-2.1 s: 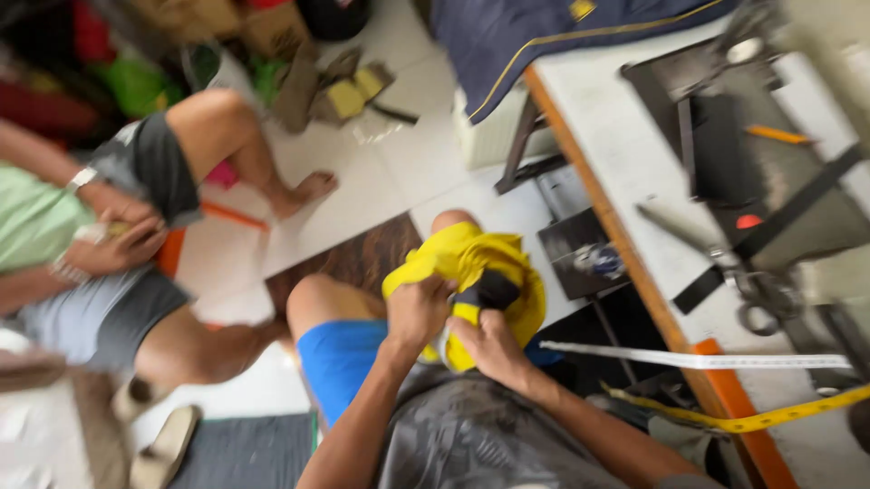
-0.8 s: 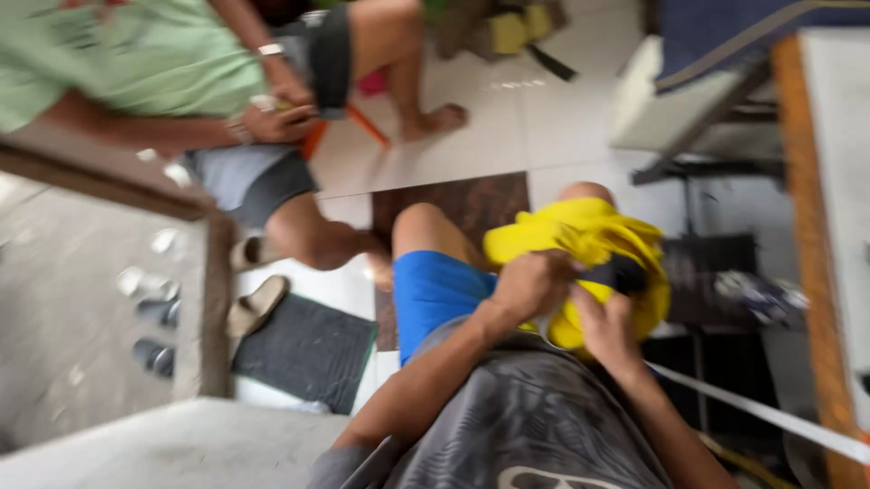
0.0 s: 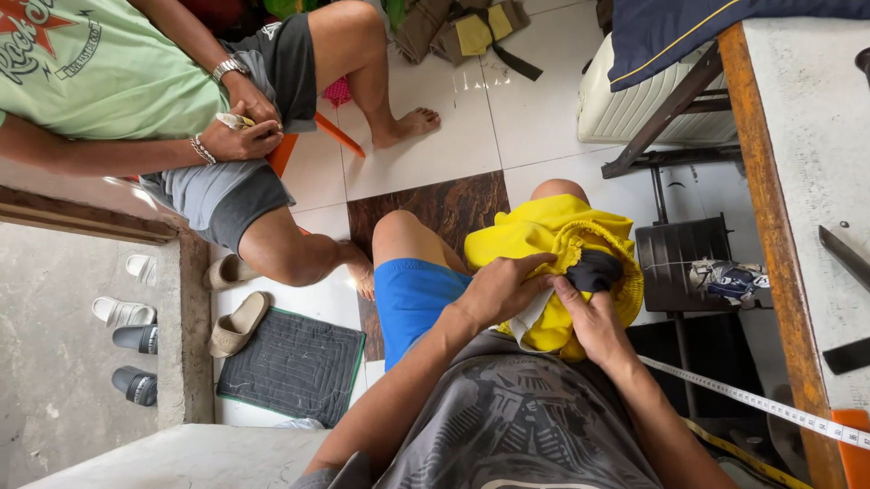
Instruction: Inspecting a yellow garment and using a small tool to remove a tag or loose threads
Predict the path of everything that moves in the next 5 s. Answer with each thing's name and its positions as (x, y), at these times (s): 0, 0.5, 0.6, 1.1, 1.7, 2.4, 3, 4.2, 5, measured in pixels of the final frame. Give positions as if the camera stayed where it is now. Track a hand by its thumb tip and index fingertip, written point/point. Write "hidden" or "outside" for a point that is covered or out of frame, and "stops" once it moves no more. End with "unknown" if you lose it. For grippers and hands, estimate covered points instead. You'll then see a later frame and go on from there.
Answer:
left hand: (550, 273)/(549, 257) (554, 266)/(549, 278) (551, 260)/(547, 278) (549, 277)/(541, 278) (569, 289)/(568, 268) (554, 264)/(544, 282) (560, 275)/(555, 277) (554, 274)/(556, 280) (549, 289)/(531, 290)
right hand: (549, 268)/(547, 280) (543, 294)/(551, 317) (551, 309)/(552, 309) (534, 276)/(542, 303) (524, 300)/(556, 310) (539, 319)/(552, 313) (540, 289)/(556, 286) (553, 288)/(569, 274) (544, 299)/(552, 286)

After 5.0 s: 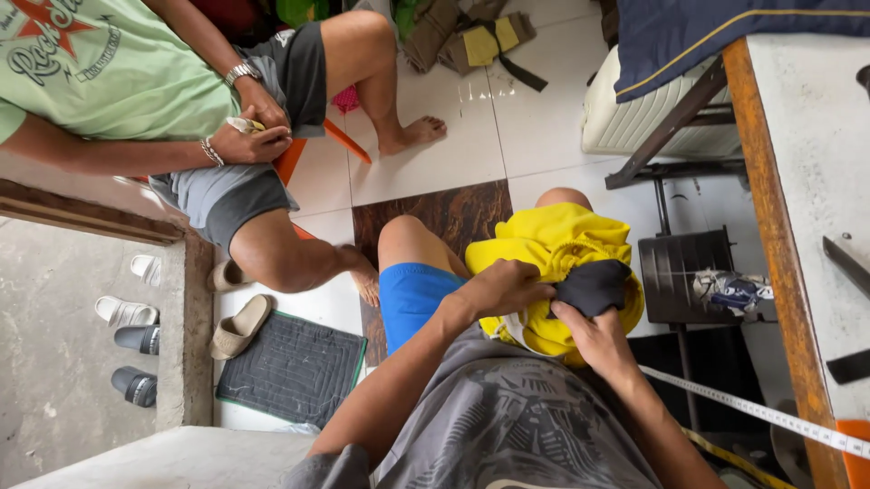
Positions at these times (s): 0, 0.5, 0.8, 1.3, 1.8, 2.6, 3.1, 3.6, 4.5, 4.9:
yellow shorts with black and white lining: (560, 269) (549, 272) (547, 288) (512, 249) (536, 284) (546, 266) (548, 243) (564, 244) (562, 236) (581, 239)
left hand: (555, 291)/(537, 292) (557, 287)/(539, 311) (555, 271)/(527, 298) (556, 254)/(542, 282) (540, 228)/(531, 266) (567, 220)/(570, 238) (565, 280)/(531, 302) (563, 188)/(566, 209) (563, 254)/(546, 240) (592, 139)/(622, 161)
right hand: (550, 302)/(558, 289) (541, 293)/(536, 286) (589, 285)/(553, 280) (541, 259)/(542, 250) (580, 241)/(563, 246) (592, 238)/(586, 247) (568, 281)/(558, 265) (632, 206)/(605, 185) (562, 300)/(598, 282) (631, 303)/(620, 311)

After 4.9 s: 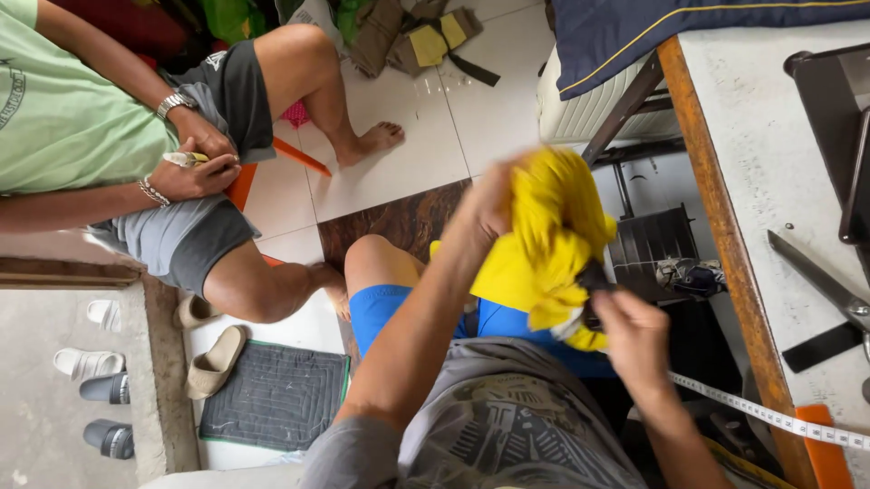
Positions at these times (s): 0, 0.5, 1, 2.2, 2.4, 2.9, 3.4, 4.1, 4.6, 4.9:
yellow shorts with black and white lining: (546, 244) (535, 244) (521, 256) (539, 276) (535, 259) (531, 275) (526, 278) (517, 275) (513, 282) (520, 279)
left hand: (545, 142)/(577, 162) (583, 282)/(556, 269) (564, 286)/(550, 315) (561, 245)/(552, 268) (545, 256)/(519, 295) (570, 257)/(574, 267) (547, 291)/(521, 317) (530, 269)/(516, 313) (535, 266)/(540, 281) (542, 274)/(530, 312)
right hand: (602, 304)/(592, 312) (583, 288)/(581, 285) (555, 282)/(549, 302) (613, 251)/(587, 221) (583, 273)/(572, 268) (578, 260)/(567, 259) (547, 300)/(542, 306) (540, 275)/(534, 267) (561, 250)/(540, 247) (545, 252)/(560, 245)

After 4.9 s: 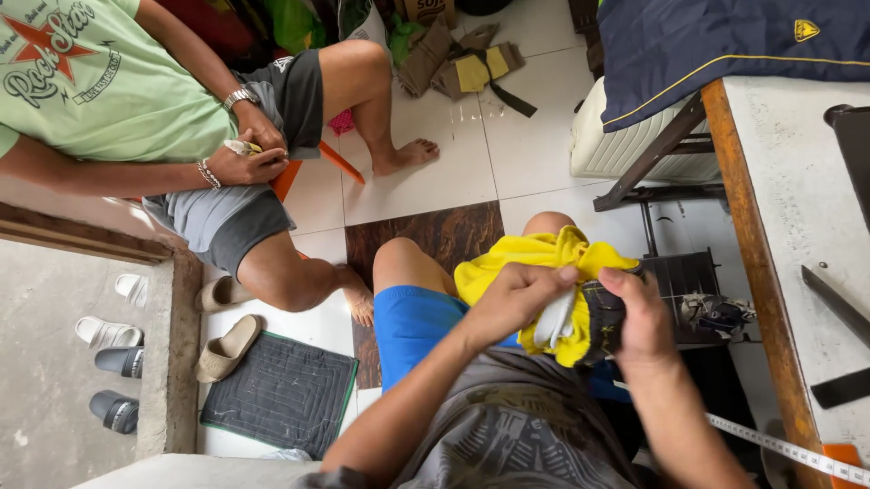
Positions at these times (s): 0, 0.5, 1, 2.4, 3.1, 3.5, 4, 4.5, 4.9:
yellow shorts with black and white lining: (551, 283) (562, 285) (566, 276) (554, 298) (556, 284) (528, 293) (551, 287) (542, 299) (546, 295)
left hand: (574, 277)/(558, 314) (580, 256)/(550, 292) (600, 275)/(564, 311) (561, 272)/(555, 302) (561, 254)/(551, 288) (574, 310)/(550, 328) (546, 251)/(523, 285) (578, 283)/(568, 308) (547, 249)/(531, 291)
right hand: (577, 258)/(590, 256) (609, 249)/(595, 244) (588, 274)/(595, 283) (578, 304)/(573, 303) (592, 265)/(574, 255) (577, 293)/(606, 319) (603, 262)/(588, 254) (579, 287)/(582, 325) (584, 272)/(571, 282)

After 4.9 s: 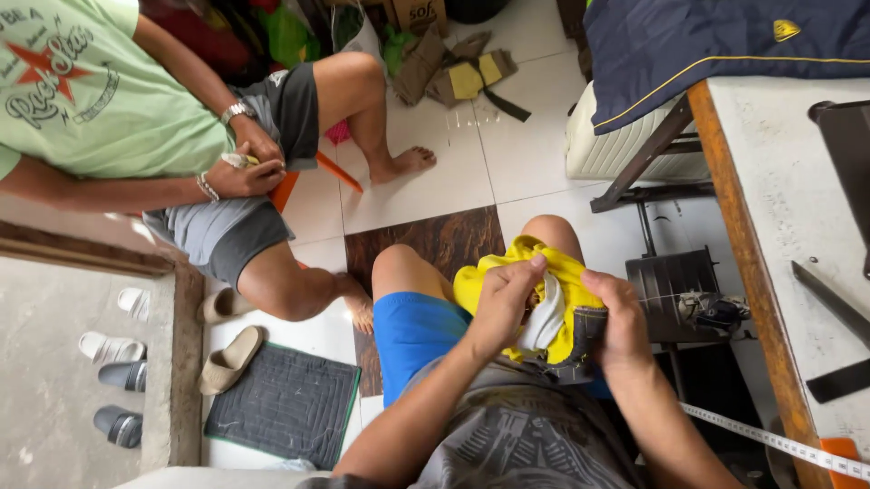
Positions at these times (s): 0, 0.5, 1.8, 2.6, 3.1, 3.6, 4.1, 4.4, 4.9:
yellow shorts with black and white lining: (544, 299) (546, 298) (545, 304) (551, 311) (534, 287) stops
large metal scissors: (835, 302) (835, 302) (835, 302) (835, 302) (831, 299) (739, 357) (679, 371) stops
left hand: (543, 254)/(529, 295) (576, 279)/(566, 313) (562, 275)/(542, 304) (556, 286)/(545, 311) (593, 303)/(591, 329) (588, 318)/(587, 335) (594, 324)/(580, 342) stops
right hand: (580, 275)/(568, 285) (582, 284)/(568, 291) (566, 272)/(558, 284) (570, 287)/(567, 293) (820, 317)/(846, 291) (694, 336)/(677, 318) (623, 342)/(641, 342) (619, 339)/(638, 340) (614, 334)/(635, 343)

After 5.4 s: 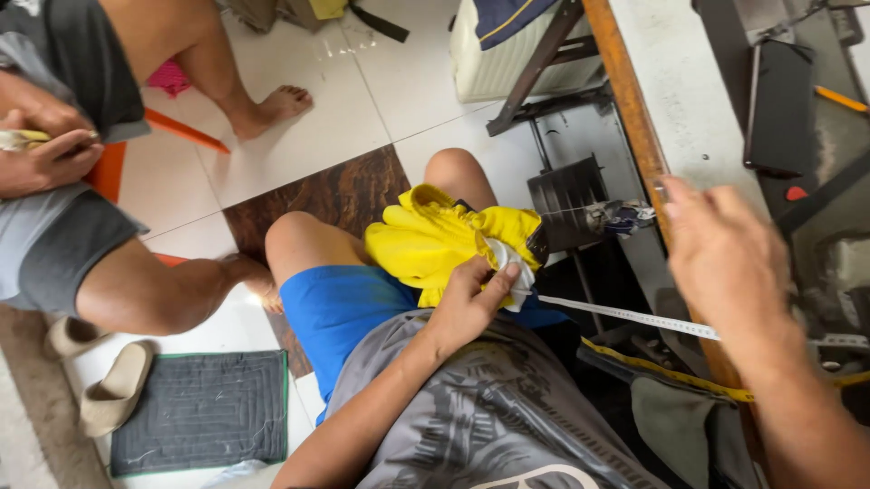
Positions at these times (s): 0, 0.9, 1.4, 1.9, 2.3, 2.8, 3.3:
yellow shorts with black and white lining: (455, 244) (448, 254) (452, 244) (481, 256) (474, 222) (442, 238) (439, 237)
large metal scissors: (714, 251) (730, 196) (730, 196) (730, 196) (730, 196) (770, 210) (584, 319)
left hand: (516, 265)/(490, 294) (481, 235)/(478, 262) (475, 243)/(476, 269) (469, 219)/(466, 248) (512, 232)/(524, 260) (509, 255)/(504, 276) (514, 258)/(500, 282)
right hand: (670, 215)/(666, 181) (478, 232)/(473, 255) (487, 246)/(485, 266) (509, 214)/(514, 234) (560, 240)/(570, 246) (750, 202)/(761, 187) (555, 287)/(561, 294)

